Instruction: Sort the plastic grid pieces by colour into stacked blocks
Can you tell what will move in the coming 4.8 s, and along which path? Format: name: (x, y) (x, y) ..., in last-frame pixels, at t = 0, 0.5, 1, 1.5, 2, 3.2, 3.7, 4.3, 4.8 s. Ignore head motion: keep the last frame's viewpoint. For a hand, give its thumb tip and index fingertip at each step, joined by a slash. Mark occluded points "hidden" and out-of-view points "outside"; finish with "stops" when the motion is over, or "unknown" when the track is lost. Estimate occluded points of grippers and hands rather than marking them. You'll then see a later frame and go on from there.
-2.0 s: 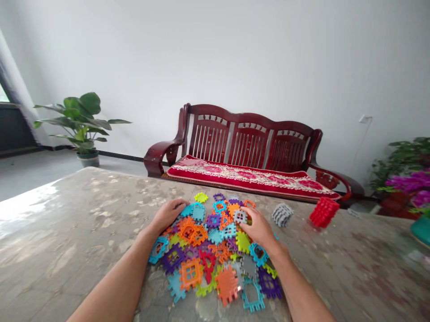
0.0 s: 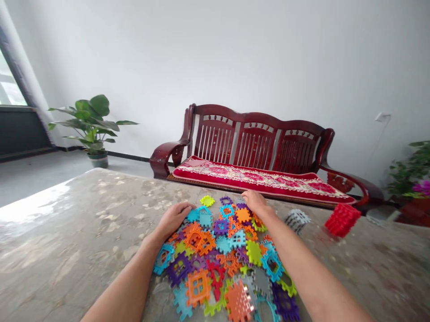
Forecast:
grey solid grid piece: hidden hidden (251, 208) (261, 222) (297, 211) (299, 214) stops
right hand: (245, 198)/(241, 199) (244, 197)/(242, 198) (259, 209)/(250, 205) (267, 232)/(263, 222) (296, 216)/(303, 208) (291, 217)/(310, 206) (292, 216)/(311, 208) (278, 219)/(274, 214) (260, 230)/(257, 232)

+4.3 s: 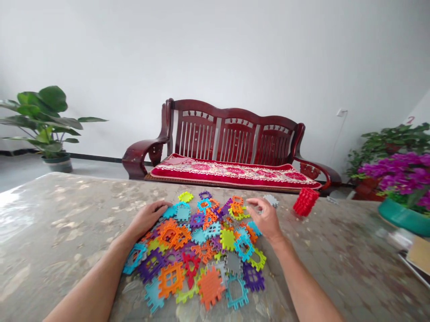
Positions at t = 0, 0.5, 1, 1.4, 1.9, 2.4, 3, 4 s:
right hand: (250, 206)/(247, 203) (235, 219)/(232, 220) (246, 212)/(242, 207) (255, 215)/(249, 216) (253, 216)/(247, 216) (249, 219)/(244, 216) (248, 222)/(245, 217) (238, 254)/(233, 256)

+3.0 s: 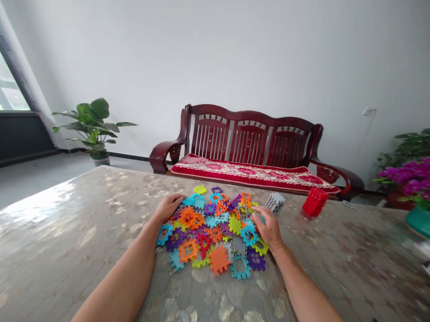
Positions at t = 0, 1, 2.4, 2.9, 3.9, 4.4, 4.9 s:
grey grid piece: (238, 245) hidden (240, 219) (248, 215) (279, 197) stops
grey solid square piece: (227, 251) (227, 251) (227, 251) (227, 251) (227, 251) (232, 283) (235, 258)
right hand: (254, 214)/(251, 210) (243, 238)/(239, 239) (248, 220)/(244, 219) (249, 221)/(247, 211) (277, 197)/(284, 188) (229, 309)/(224, 243) (224, 251)/(226, 218)

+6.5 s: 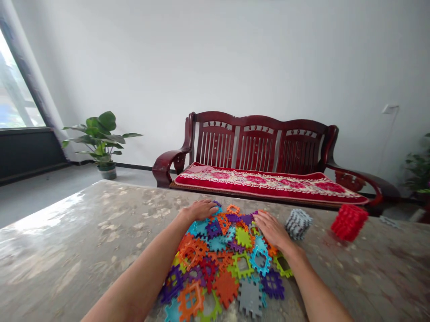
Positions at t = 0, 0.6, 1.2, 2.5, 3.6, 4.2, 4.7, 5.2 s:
grey open grid piece: hidden hidden hidden hidden hidden (201, 222) (238, 212) (250, 221)
right hand: (256, 220)/(252, 216) (258, 231)/(257, 221) (258, 231)/(256, 222) (260, 230)/(255, 223) (213, 231)/(206, 217) (206, 229)/(202, 219) (247, 215)/(234, 207) (255, 225)/(249, 219)

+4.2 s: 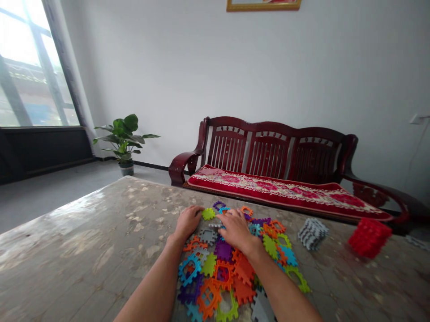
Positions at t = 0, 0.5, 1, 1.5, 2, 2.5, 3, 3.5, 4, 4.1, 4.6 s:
grey open grid piece: (216, 222) (253, 215) (264, 225) (313, 210) (319, 224) (319, 223) (315, 227) (315, 227) (315, 227) (315, 227) hidden
grey open grid piece: (208, 236) (208, 236) (208, 236) (208, 236) (208, 236) (208, 236) (208, 236) (208, 233) (212, 230) (215, 226) (300, 212)
right hand: (220, 229)/(216, 219) (261, 219)/(248, 210) (268, 230)/(262, 223) (313, 215)/(320, 205) (320, 224)/(328, 214) (315, 218)/(319, 210) (225, 234)/(220, 224) (212, 241)/(210, 229) (214, 240)/(214, 224) (219, 235)/(217, 219) (298, 216)/(298, 207)

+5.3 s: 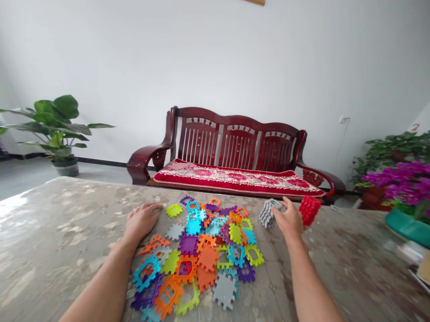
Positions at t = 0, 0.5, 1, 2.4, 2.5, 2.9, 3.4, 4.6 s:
grey solid grid piece: (175, 232) (175, 232) (174, 231) (272, 205) stops
left hand: (156, 213)/(161, 208) (155, 214)/(162, 208) (155, 214)/(162, 208) (156, 213)/(161, 207) (156, 213)/(162, 208) (183, 210)/(188, 202) (193, 232)/(200, 223) (156, 214)/(160, 209)
right hand: (274, 207)/(283, 197) (218, 217)/(213, 210) (176, 238)/(178, 227) (276, 202)/(277, 197) (268, 203)/(266, 197) (225, 246)/(222, 214) (234, 229)/(231, 219) unknown

